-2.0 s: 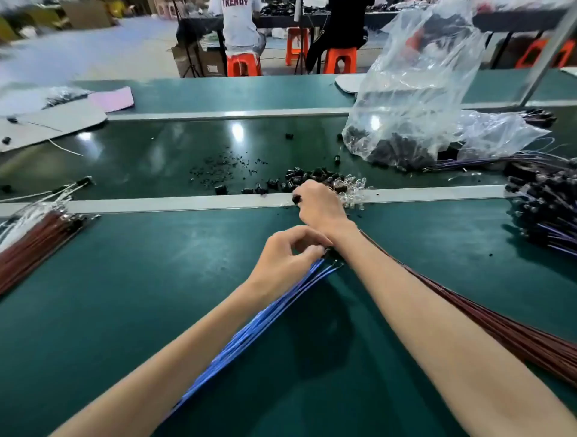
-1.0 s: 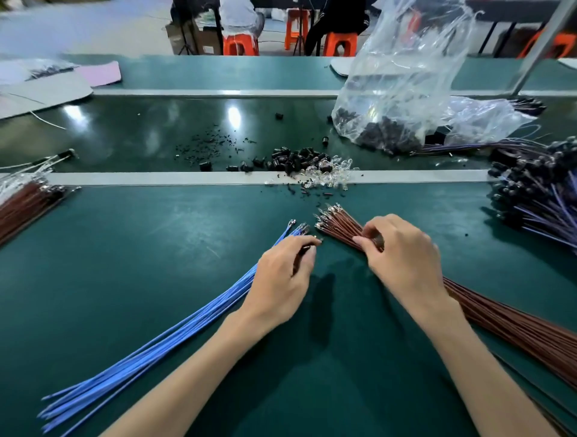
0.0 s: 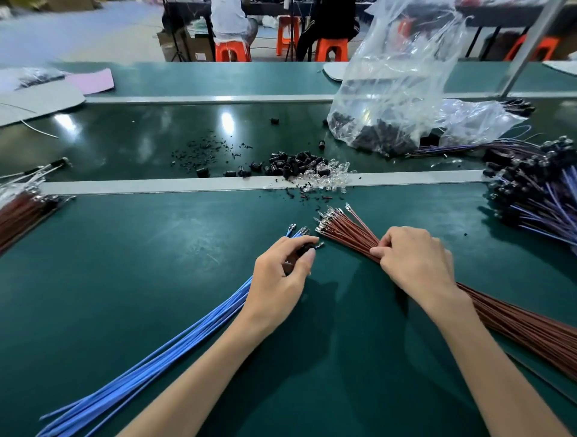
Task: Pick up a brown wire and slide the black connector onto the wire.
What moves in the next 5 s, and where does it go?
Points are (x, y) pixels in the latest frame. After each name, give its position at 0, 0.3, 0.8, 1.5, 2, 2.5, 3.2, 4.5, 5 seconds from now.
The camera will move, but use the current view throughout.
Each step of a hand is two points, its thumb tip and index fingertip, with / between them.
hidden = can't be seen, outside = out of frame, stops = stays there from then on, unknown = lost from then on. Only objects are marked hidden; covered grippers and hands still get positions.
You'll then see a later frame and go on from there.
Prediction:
black connector sleeve: (307, 248) (305, 244) (308, 248) (328, 270) (305, 246) (308, 250) (308, 242) (311, 261) (316, 261)
brown wire: (406, 266) (414, 250) (360, 221) (358, 216) (402, 215) (428, 221) (427, 227) (420, 238) (426, 241)
left hand: (312, 251)/(322, 240) (307, 248)/(319, 236) (313, 246)/(326, 248) (327, 273)/(340, 272) (310, 249)/(320, 239) (310, 256)/(318, 244) (304, 243)/(304, 235) (324, 268)/(326, 259) (327, 269)/(324, 263)
right hand: (373, 243)/(378, 247) (384, 197)/(391, 210) (378, 166)/(379, 160) (333, 225)/(325, 248) (347, 219)/(339, 227) (337, 228)/(331, 236) (337, 226)/(330, 229) (321, 242)/(318, 246) (323, 239)/(323, 244)

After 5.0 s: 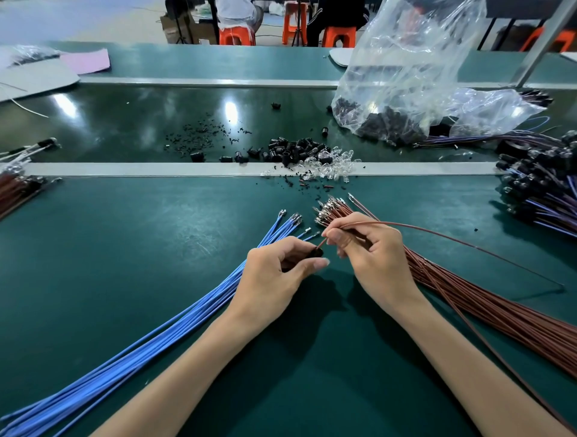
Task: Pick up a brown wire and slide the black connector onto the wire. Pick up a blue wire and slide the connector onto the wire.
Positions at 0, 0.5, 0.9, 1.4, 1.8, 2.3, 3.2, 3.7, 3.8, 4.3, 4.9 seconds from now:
black connector sleeve: (315, 253) (318, 255) (318, 252) (321, 252) (322, 258) (321, 255) (321, 256) (311, 240) (295, 233) (306, 242) (315, 249)
brown wire: (437, 234) (438, 236) (437, 236) (397, 212) (395, 191) (371, 203) (296, 312) (287, 316) (281, 318) (281, 328) (283, 327)
blue wire: hidden hidden hidden hidden hidden hidden hidden hidden hidden (320, 219) (359, 214)
left hand: (326, 263)/(323, 255) (329, 261)/(333, 255) (318, 255)/(334, 255) (323, 255)/(335, 261) (331, 262)/(332, 270) (330, 258)/(337, 266) (330, 258)/(336, 263) (323, 243)/(327, 249) (308, 234)/(310, 242) (312, 242)/(312, 250) (322, 249)/(325, 258)
right hand: (323, 229)/(323, 234) (317, 240)/(315, 243) (317, 244)/(317, 242) (328, 232)/(325, 234) (350, 209)/(347, 224) (325, 234)/(323, 237) (333, 220)/(330, 215) (322, 228)/(313, 225) (306, 247)/(297, 235) (345, 205)/(344, 207) (384, 181)/(367, 199)

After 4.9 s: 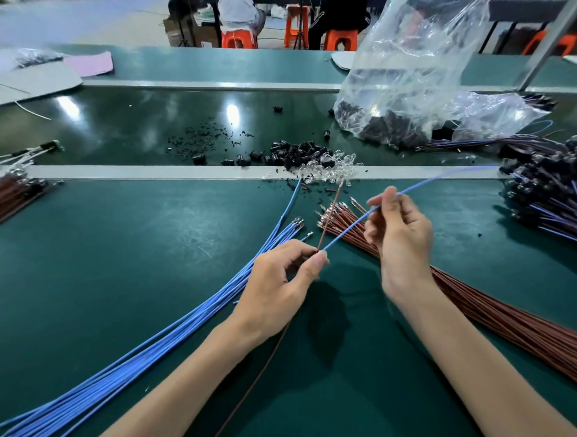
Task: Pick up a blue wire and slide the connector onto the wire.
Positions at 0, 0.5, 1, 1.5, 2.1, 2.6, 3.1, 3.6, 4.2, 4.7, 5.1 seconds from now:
brown wire: (284, 333) (277, 336) (270, 337) (264, 343) (266, 343) (266, 341) (270, 339) (252, 352) (257, 348) (270, 341) (261, 346)
blue wire: (361, 219) (399, 197) (436, 188) (418, 190) (417, 195) (403, 208) (402, 203) (395, 209) (396, 190) (367, 207) (364, 209)
left hand: (323, 255)/(327, 264) (320, 253)/(322, 261) (322, 251)/(318, 253) (326, 259)/(321, 261) (327, 260)/(322, 264) (325, 257)/(328, 262) (329, 261)/(330, 265) (322, 250)/(321, 258) (323, 256)/(321, 261) (328, 265)/(332, 259) (327, 256)/(326, 265)
right hand: (387, 186)/(369, 204) (357, 199)/(344, 211) (362, 198)/(350, 216) (349, 206)/(338, 223) (339, 210)/(332, 228) (313, 239)/(305, 248) (341, 208)/(318, 223) (336, 219)/(321, 221) (337, 216)/(333, 226) (327, 224)/(325, 241) (335, 216)/(327, 222)

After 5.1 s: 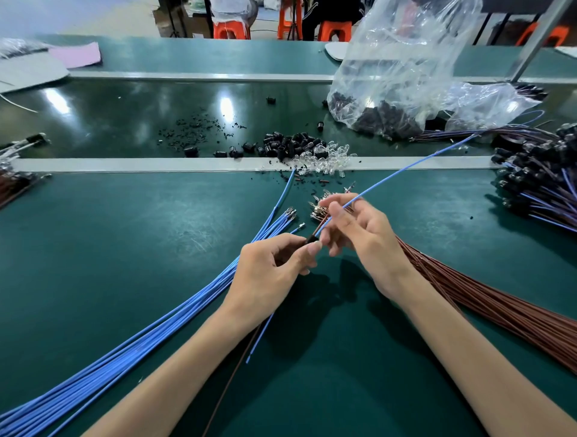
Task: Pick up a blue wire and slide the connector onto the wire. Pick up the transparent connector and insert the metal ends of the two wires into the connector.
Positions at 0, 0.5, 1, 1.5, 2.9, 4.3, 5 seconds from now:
black connector sleeve: (312, 240) (314, 244) (314, 244) (314, 242) (302, 246) (287, 247) (286, 254)
brown wire: (254, 335) (259, 332) (261, 332) (254, 337) (228, 345) (205, 384) (206, 384)
blue wire: (356, 198) (330, 223) (271, 325) (262, 331) (237, 338) (211, 377) (213, 376)
left hand: (319, 245)/(320, 255) (319, 248)/(319, 258) (323, 248)/(323, 256) (318, 248)/(320, 254) (304, 250)/(316, 244) (312, 239)/(311, 250) (312, 244)/(305, 257)
right hand: (328, 205)/(320, 211) (337, 195)/(332, 210) (312, 222)/(308, 237) (319, 217)/(305, 227) (310, 233)/(311, 227) (326, 173)/(332, 167) (340, 175)/(336, 174)

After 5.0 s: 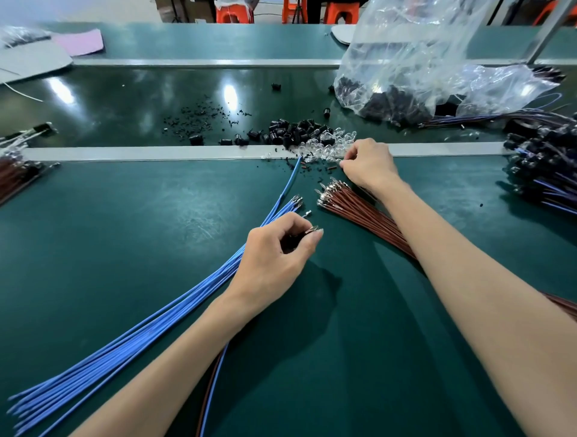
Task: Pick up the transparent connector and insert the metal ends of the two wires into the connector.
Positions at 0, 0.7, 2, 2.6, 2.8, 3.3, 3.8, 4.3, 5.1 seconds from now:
black connector sleeve: (293, 241) (292, 240) (294, 231) (291, 237) (293, 241) (303, 248) (297, 244) (295, 243) (290, 241)
brown wire: (216, 365) (219, 358) (212, 349) (210, 349) (204, 351) (203, 366) (203, 367) (203, 366) (207, 363)
blue wire: (223, 358) (225, 351) (216, 345) (213, 346) (208, 349) (206, 363) (203, 373) stops
small transparent connector: (343, 162) (320, 226) (321, 223) (319, 233) (320, 233) (328, 244) (322, 237) (321, 233) (318, 230)
left hand: (320, 231)/(312, 244) (322, 230)/(314, 240) (315, 226)/(310, 232) (319, 235)/(313, 242) (323, 236)/(318, 251) (330, 246)/(323, 258) (325, 240)/(321, 251) (324, 238)/(314, 250) (321, 234)/(316, 246)
right hand: (347, 162)/(343, 162) (321, 224)/(316, 213) (320, 216)/(323, 223) (318, 235)/(321, 238) (319, 234)/(321, 237) (332, 240)/(326, 231) (325, 240)/(323, 233) (325, 230)/(322, 227) (321, 235)/(316, 226)

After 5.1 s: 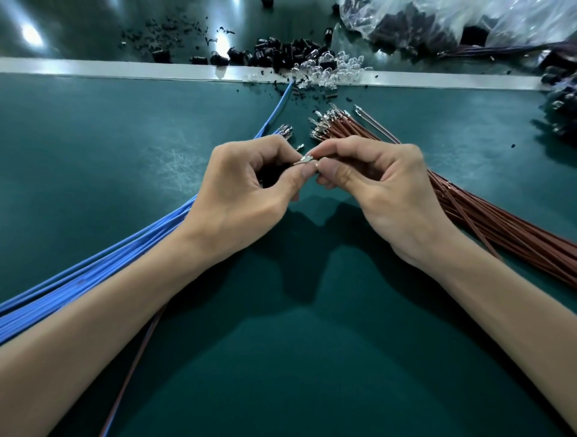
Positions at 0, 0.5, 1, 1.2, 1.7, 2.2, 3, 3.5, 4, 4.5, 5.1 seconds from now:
black connector sleeve: (272, 173) (266, 163) (289, 180) (289, 182) (285, 196) (313, 162) (321, 166) (334, 185) (329, 161) (325, 140) (302, 161)
brown wire: (155, 323) (154, 319) (165, 322) (168, 313) (155, 307) (161, 284) (164, 289) (169, 281) (155, 294) (279, 339) (288, 318)
blue wire: (151, 333) (152, 328) (170, 319) (181, 311) (182, 308) (193, 297) (188, 302) (174, 303) (168, 296) (346, 302) (318, 308)
small transparent connector: (310, 159) (317, 157) (324, 149) (325, 151) (318, 166) (335, 144) (335, 156) (354, 182) (339, 155) (326, 131) (299, 150)
left hand: (314, 165)/(307, 180) (308, 146)/(307, 153) (318, 149)/(311, 166) (318, 157)/(310, 172) (317, 172)/(306, 186) (314, 157)/(316, 188) (317, 170)/(315, 200) (324, 181)/(314, 220) (317, 176)/(294, 212) (347, 218)/(329, 251) (335, 206)/(316, 216)
right hand: (315, 167)/(308, 151) (314, 158)/(316, 135) (314, 159)/(327, 130) (313, 159)/(327, 128) (308, 169)/(318, 139) (336, 144)/(335, 114) (326, 159)/(326, 128) (303, 193)/(311, 176) (319, 181)/(332, 183) (308, 155)/(330, 131) (293, 65)/(292, 52)

